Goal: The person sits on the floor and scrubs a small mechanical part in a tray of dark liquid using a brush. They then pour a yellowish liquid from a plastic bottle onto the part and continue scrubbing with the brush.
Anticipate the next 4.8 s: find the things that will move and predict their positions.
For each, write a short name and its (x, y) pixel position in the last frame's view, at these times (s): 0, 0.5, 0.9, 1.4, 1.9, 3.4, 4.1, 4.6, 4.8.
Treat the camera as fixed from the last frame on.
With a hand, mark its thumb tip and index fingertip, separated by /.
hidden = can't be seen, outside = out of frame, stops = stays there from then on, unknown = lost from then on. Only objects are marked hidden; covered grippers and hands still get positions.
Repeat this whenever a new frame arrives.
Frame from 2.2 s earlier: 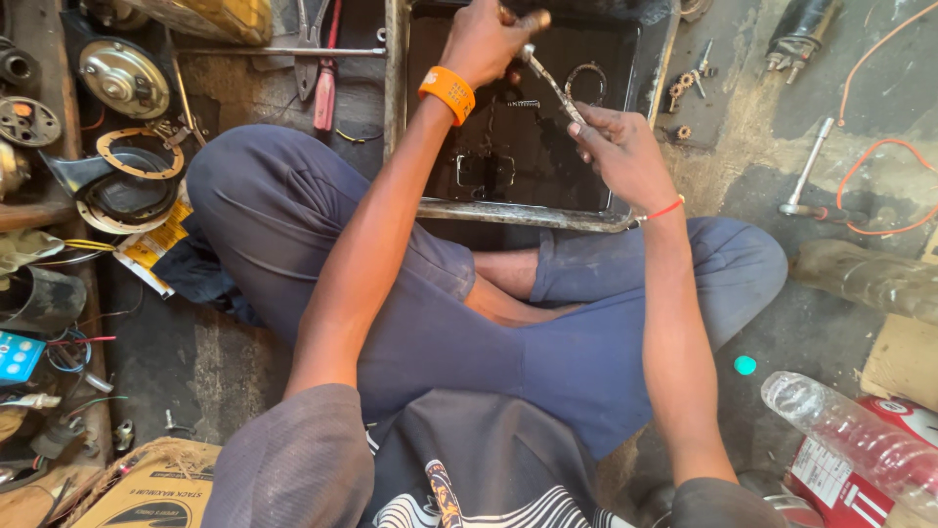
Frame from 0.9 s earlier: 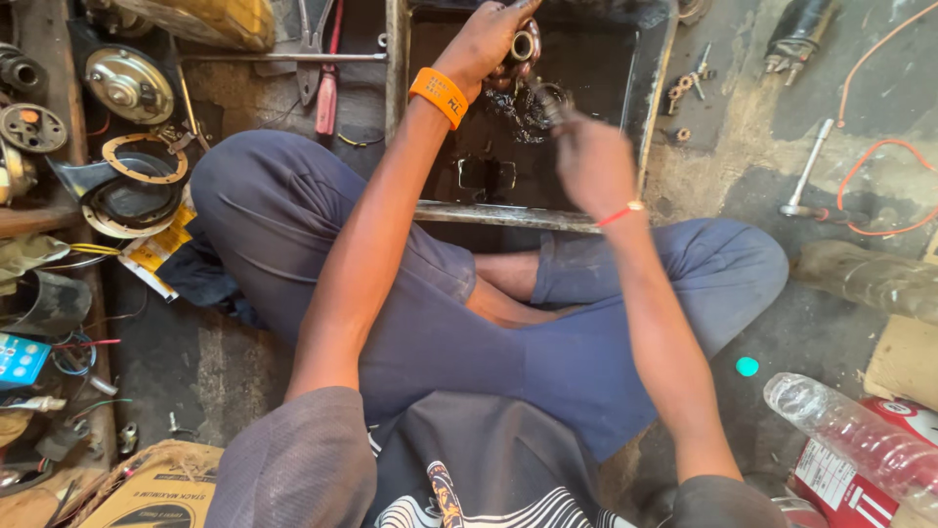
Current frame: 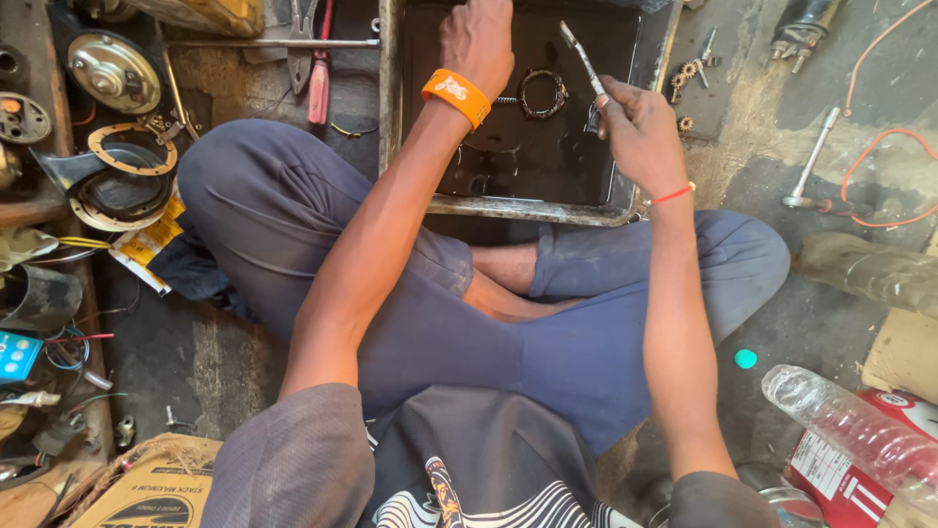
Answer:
small metal-handled cleaning brush: (588, 66) (598, 62) (583, 86) (571, 81) (552, 107) (556, 107) (559, 90) (563, 107) (570, 96)
ring-shaped metal part: (542, 92) (540, 88) (530, 60) (530, 58) (530, 62) (530, 63) (535, 55) (539, 81) (540, 73)
left hand: (495, 34)/(499, 6) (535, 82)/(568, 55) (514, 53)/(540, 11) (512, 46)/(525, 36) (518, 46)/(539, 42) (516, 64)/(532, 42) (509, 68)/(546, 22) (517, 62)/(551, 28) (518, 77)/(551, 41)
right hand: (603, 98)/(591, 80) (614, 95)/(612, 73) (598, 114)/(590, 103) (596, 116)/(587, 91) (579, 128)/(570, 111) (573, 126)/(570, 102) (579, 125)/(574, 97) (574, 128)/(572, 98) (586, 125)/(581, 101)

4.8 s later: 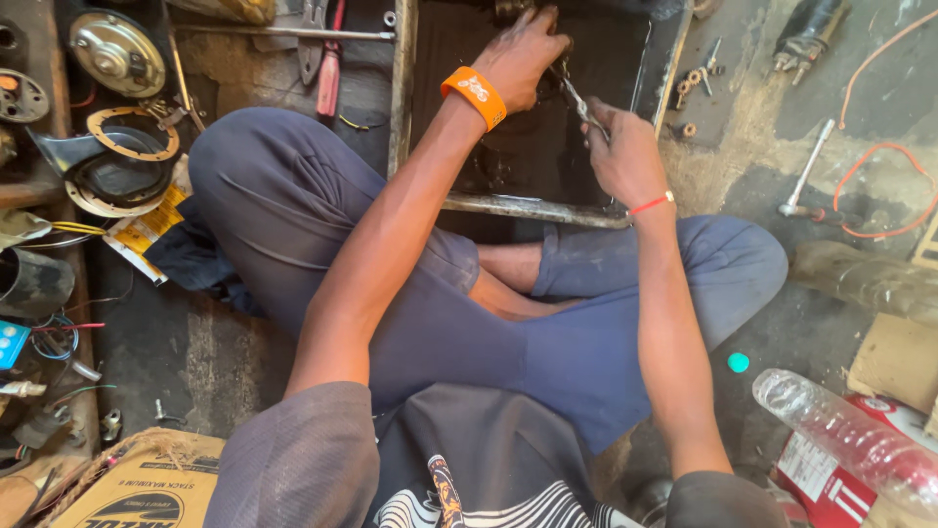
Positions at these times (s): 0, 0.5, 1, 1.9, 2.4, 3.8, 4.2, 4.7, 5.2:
left hand: (525, 80)/(559, 46) (525, 65)/(546, 42) (520, 54)/(541, 41) (540, 77)/(549, 31) (528, 68)/(557, 38) (522, 62)/(558, 22) (532, 75)/(557, 40) (524, 58)/(560, 22) (520, 61)/(559, 27)
right hand: (592, 128)/(587, 105) (589, 131)/(588, 104) (587, 139)/(582, 115) (585, 132)/(579, 118) (585, 134)/(585, 107) (589, 135)/(587, 108) (584, 139)/(576, 122) (596, 135)/(588, 105) (582, 128)/(579, 102)

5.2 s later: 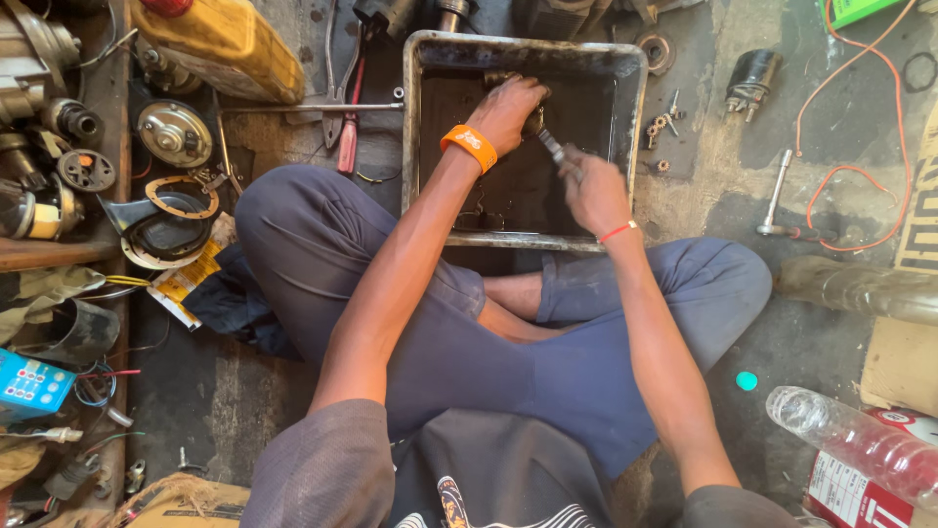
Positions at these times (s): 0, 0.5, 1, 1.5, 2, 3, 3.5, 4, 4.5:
left hand: (512, 121)/(543, 92) (523, 134)/(531, 100) (511, 120)/(536, 101) (519, 132)/(537, 108) (521, 134)/(530, 91) (523, 133)/(537, 95) (513, 126)/(526, 106) stops
right hand: (570, 171)/(565, 150) (572, 176)/(565, 151) (567, 179)/(560, 163) (562, 178)/(557, 155) (569, 172)/(564, 150) (570, 173)/(562, 161) (575, 173)/(571, 169) (568, 177)/(562, 164) (571, 172)/(565, 164)

